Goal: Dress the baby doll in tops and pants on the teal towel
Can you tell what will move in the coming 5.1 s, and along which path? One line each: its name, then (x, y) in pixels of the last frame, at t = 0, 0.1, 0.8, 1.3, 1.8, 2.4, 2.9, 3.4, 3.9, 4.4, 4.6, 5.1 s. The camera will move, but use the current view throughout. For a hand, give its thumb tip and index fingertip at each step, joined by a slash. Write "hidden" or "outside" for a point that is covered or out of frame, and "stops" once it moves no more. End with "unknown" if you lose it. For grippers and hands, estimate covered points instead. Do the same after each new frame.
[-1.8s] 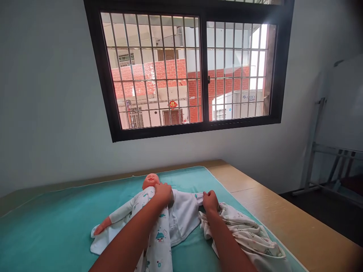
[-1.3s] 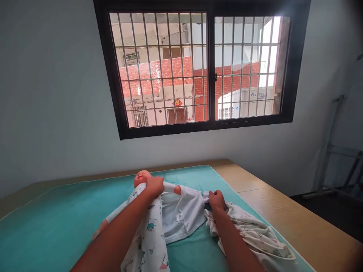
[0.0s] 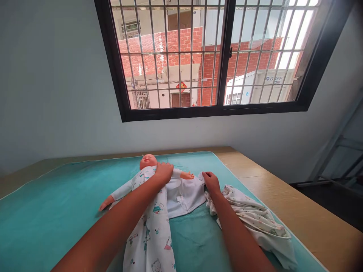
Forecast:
white baby top: (185, 195) (186, 195) (186, 196) (174, 197) stops
baby pants with teal cartoon print: (151, 230) (151, 230) (151, 230) (153, 226) (153, 229) (153, 233) (152, 234) (152, 238) (151, 239) (151, 245) (151, 248) (151, 251)
left hand: (168, 173)/(170, 172) (170, 175)/(172, 173) (167, 171)/(168, 169) (145, 170)/(145, 175) (143, 174)/(142, 181) (145, 176)/(143, 186) (145, 177)/(143, 189) (145, 177)/(142, 189) (145, 177)/(142, 189) (146, 185)/(142, 192) (145, 204)/(140, 196) (140, 203)/(131, 211)
right hand: (203, 172)/(203, 176) (203, 172)/(202, 176) (207, 171)/(208, 176) (174, 176)/(175, 175) (163, 187)/(166, 178) (161, 189)/(165, 181) (160, 187)/(165, 187) (160, 187)/(162, 180) (159, 187)/(167, 189) (162, 219)/(165, 195) (159, 223)/(165, 198) (161, 215)/(167, 211)

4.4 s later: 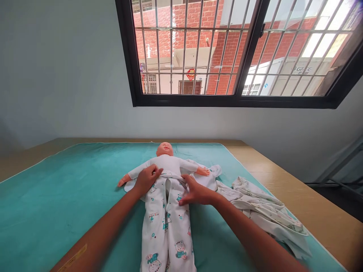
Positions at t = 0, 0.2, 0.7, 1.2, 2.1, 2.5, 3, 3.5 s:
baby pants with teal cartoon print: (167, 223) (166, 225) (167, 228) (165, 232) (166, 244) (164, 247) (165, 252) (164, 254)
left hand: (160, 169)/(155, 175) (160, 187)/(154, 179) (156, 185)/(147, 192) (149, 178)/(143, 189) (149, 231)/(149, 216) (148, 217)/(153, 212) (148, 263)/(148, 225) (150, 245)/(146, 241)
right hand: (177, 202)/(178, 181) (174, 205)/(178, 183) (175, 198)/(180, 195) (175, 190)/(182, 193) (183, 240)/(185, 217) (181, 223)/(187, 221) outside/(184, 220) outside/(182, 234)

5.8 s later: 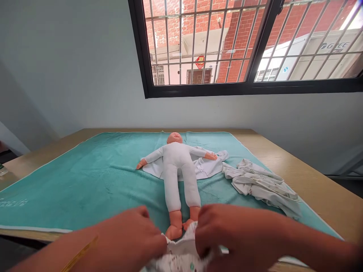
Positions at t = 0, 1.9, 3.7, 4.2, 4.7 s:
baby doll: (177, 156) (177, 156) (149, 132) (107, 148) (106, 148)
baby pants with teal cartoon print: (180, 255) (101, 191) (127, 163) stops
left hand: outside (116, 167)/(110, 162) (127, 132)/(133, 134) (90, 147)/(95, 148) (98, 146)/(96, 143)
right hand: (211, 270)/outside (198, 175)/(197, 176) unknown

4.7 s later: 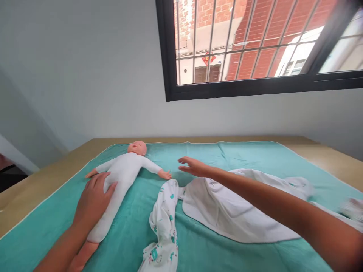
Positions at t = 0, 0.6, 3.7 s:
white baby top: (238, 208) (250, 209) hidden
left hand: (116, 180)/(111, 173) (213, 186)/(211, 188) unknown
right hand: (178, 168)/(177, 162) (300, 196)/(302, 200) outside

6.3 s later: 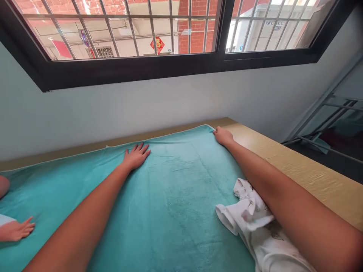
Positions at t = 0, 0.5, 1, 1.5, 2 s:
cream patterned baby top: (241, 210) (241, 210) (241, 210) (226, 199) (206, 210)
cream baby pants with green print: (278, 253) (278, 253) (278, 253) outside hidden
left hand: (150, 150)/(148, 145) (164, 143)/(162, 139) (196, 179)/(193, 166) (213, 183)/(217, 182) (183, 156)/(180, 158)
right hand: (214, 131)/(217, 133) (213, 129)/(211, 128) (267, 191)/(268, 190) unknown

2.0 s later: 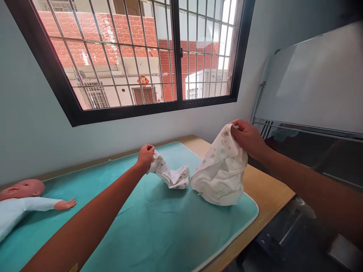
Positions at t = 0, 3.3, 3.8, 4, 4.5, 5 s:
cream patterned baby top: (169, 173) (117, 183) (129, 187) (125, 187) (130, 204) (133, 204)
left hand: (155, 146)/(155, 148) (47, 181)/(58, 176) (89, 196)/(88, 193) (72, 191)/(71, 189) (56, 236)/(53, 232) (96, 195)/(102, 194)

